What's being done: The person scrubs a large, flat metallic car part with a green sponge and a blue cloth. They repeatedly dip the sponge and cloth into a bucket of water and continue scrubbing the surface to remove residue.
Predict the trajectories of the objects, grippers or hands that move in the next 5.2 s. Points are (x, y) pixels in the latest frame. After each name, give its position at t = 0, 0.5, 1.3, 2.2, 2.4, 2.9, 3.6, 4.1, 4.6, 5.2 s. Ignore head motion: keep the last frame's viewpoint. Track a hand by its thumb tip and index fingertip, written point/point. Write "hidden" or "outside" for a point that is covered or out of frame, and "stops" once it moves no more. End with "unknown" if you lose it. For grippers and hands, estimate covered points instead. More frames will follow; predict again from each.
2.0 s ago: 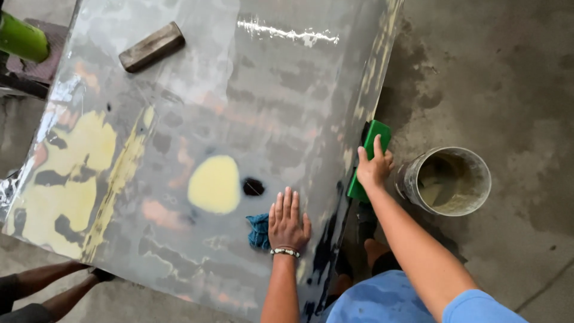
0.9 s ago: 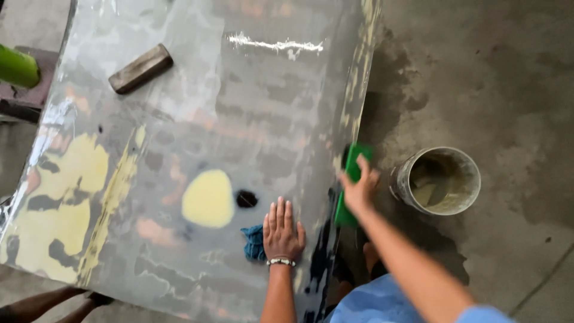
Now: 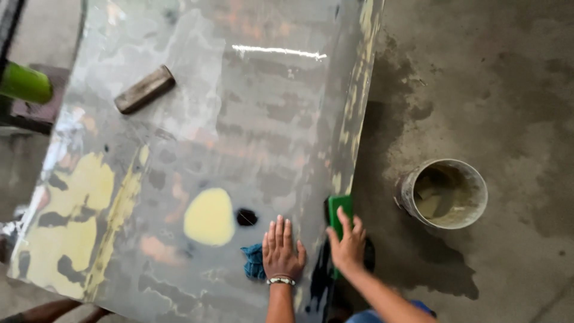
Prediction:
green sanding block sponge: (340, 235) (325, 273) (330, 261) (320, 291) (324, 285) (309, 313) (327, 277) (329, 302) (323, 304) (327, 316)
crumpled blue cloth: (255, 261) (255, 261) (255, 261) (255, 261) (255, 261) (255, 261) (255, 261) (254, 258) (275, 314) (283, 313)
left hand: (297, 240)/(286, 219) (296, 233)/(284, 212) (291, 278)/(284, 253) (291, 275)/(284, 250) (291, 272)/(283, 249) (291, 272)/(283, 248) (291, 270)/(283, 247) (268, 268)/(250, 241) outside/(271, 304) (291, 322)/(275, 301)
right hand: (329, 231)/(341, 209) (313, 264)/(328, 244) (319, 255)/(333, 238) (307, 279)/(322, 260) (313, 273)/(328, 254) (296, 309)/(313, 283) (312, 272)/(330, 250) (316, 293)/(334, 271) (310, 296)/(327, 271) (313, 303)/(334, 280)

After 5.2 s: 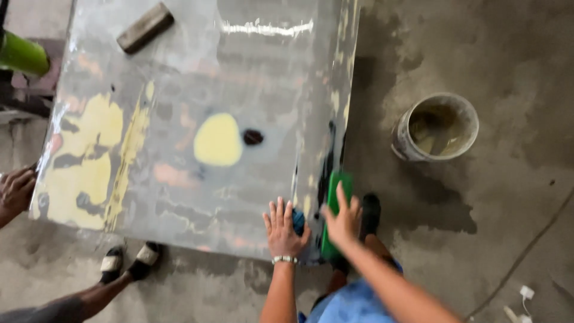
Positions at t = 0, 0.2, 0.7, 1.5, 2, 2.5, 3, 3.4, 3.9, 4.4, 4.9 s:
green sanding block sponge: (336, 215) (326, 248) (338, 232) (336, 226) (332, 225) (333, 215) (329, 206) (333, 222) (336, 235) (333, 236) (333, 241)
crumpled blue cloth: (296, 222) (294, 219) (294, 218) (294, 221) (295, 220) (290, 215) (287, 204) (287, 207) (288, 204) (286, 206) (284, 207)
left hand: (305, 221)/(288, 199) (304, 218)/(286, 197) (305, 219)/(287, 197) (305, 220)/(288, 199) (304, 220)/(288, 198) (300, 218)/(283, 195) (298, 209)/(282, 187) stops
right hand: (323, 208)/(341, 183) (313, 247)/(327, 218) (325, 230)/(339, 204) (322, 221)/(338, 196) (319, 222)/(333, 196) (319, 210)/(333, 184) (317, 204)/(331, 183) (321, 216)/(335, 197) (326, 225)/(341, 207) (322, 226)/(338, 208) (324, 232)/(338, 214)

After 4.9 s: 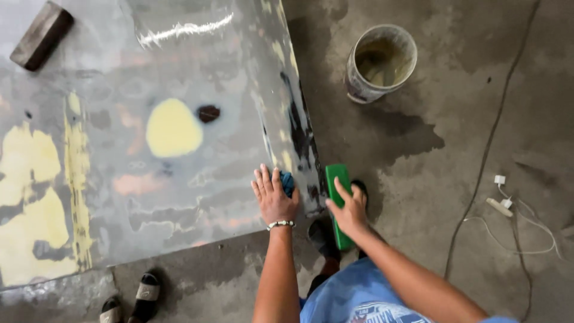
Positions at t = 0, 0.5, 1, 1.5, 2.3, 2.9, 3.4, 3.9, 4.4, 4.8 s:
green sanding block sponge: (341, 206) (334, 220) (338, 205) (329, 222) (347, 216) (339, 216) (338, 203) (335, 193) (333, 185) (323, 198)
right hand: (329, 201)/(337, 179) (315, 217)/(330, 191) (327, 203)/(337, 183) (320, 214)/(328, 191) (337, 211)/(346, 189) (326, 209)/(337, 187) (327, 195)/(337, 174) (324, 184)/(335, 164) (321, 178)/(331, 158) (311, 191)/(319, 167)

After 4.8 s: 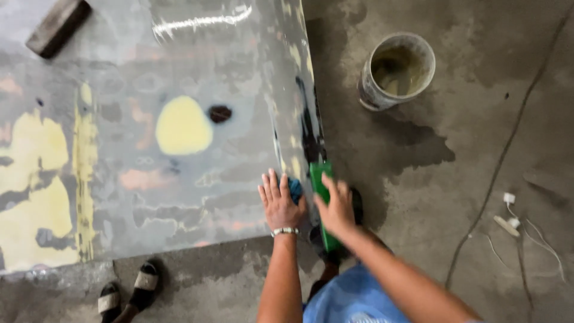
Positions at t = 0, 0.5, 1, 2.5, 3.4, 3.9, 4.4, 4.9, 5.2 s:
green sanding block sponge: (326, 206) (326, 182) (335, 165) (329, 183) (324, 181) (321, 207) (317, 230) (321, 237) (335, 210)
right hand: (315, 199)/(324, 175) (316, 170)/(325, 149) (321, 162)/(332, 142) (317, 175)/(324, 153) (313, 174)/(322, 153) (312, 200)/(318, 177) (306, 225)/(314, 200) (310, 230)/(319, 205) (324, 200)/(335, 181)

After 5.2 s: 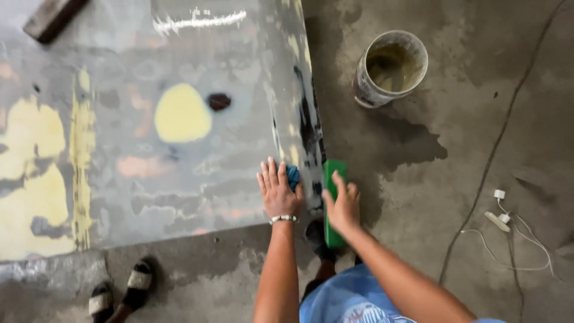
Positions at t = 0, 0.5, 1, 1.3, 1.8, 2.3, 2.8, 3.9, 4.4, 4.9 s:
green sanding block sponge: (335, 204) (325, 220) (327, 225) (332, 228) (342, 202) (336, 208) (323, 215) (321, 179) (303, 180) (314, 199)
crumpled blue cloth: (291, 177) (291, 176) (291, 178) (290, 176) (291, 176) (291, 181) (295, 180) (300, 196) (290, 196) (282, 204)
left hand: (297, 182)/(281, 162) (297, 180)/(281, 160) (297, 182)/(282, 161) (298, 181)/(282, 161) (298, 182)/(282, 163) (298, 185)/(282, 165) (298, 190)/(284, 167) (304, 205)/(289, 181) (297, 198)/(280, 180) (288, 214)/(281, 193)
right hand: (325, 193)/(336, 174) (318, 211)/(331, 189) (325, 216)/(349, 204) (324, 222)/(340, 200) (329, 199)/(341, 177) (328, 197)/(340, 174) (314, 207)/(321, 179) (310, 185)/(308, 158) (293, 190)/(285, 165) (302, 208)/(299, 181)

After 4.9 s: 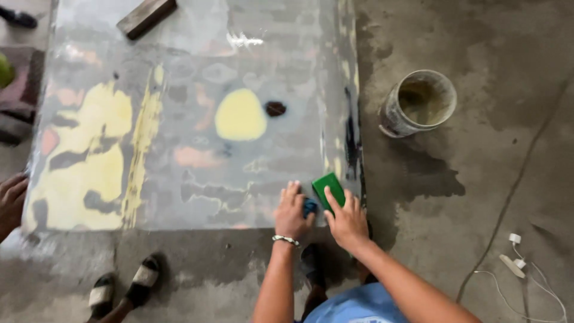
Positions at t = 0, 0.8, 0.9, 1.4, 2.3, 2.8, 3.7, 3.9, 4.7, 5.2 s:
green sanding block sponge: (339, 206) (337, 212) (335, 241) (331, 235) (336, 242) (354, 222) (353, 238) (356, 235) (332, 240) (325, 241)
left hand: (313, 218)/(308, 197) (307, 211)/(298, 195) (307, 210)/(298, 196) (306, 207)/(297, 192) (306, 208)/(297, 194) (306, 209)/(297, 194) (306, 207)/(297, 191) (308, 209)/(299, 192) (314, 212)/(305, 193) (310, 216)/(311, 189)
right hand: (326, 214)/(326, 187) (324, 209)/(331, 187) (321, 236)/(329, 212) (319, 226)/(327, 204) (323, 235)/(331, 213) (346, 212)/(360, 198) (348, 226)/(360, 208) (345, 227)/(355, 208) (323, 238)/(345, 230) (330, 234)/(350, 236)

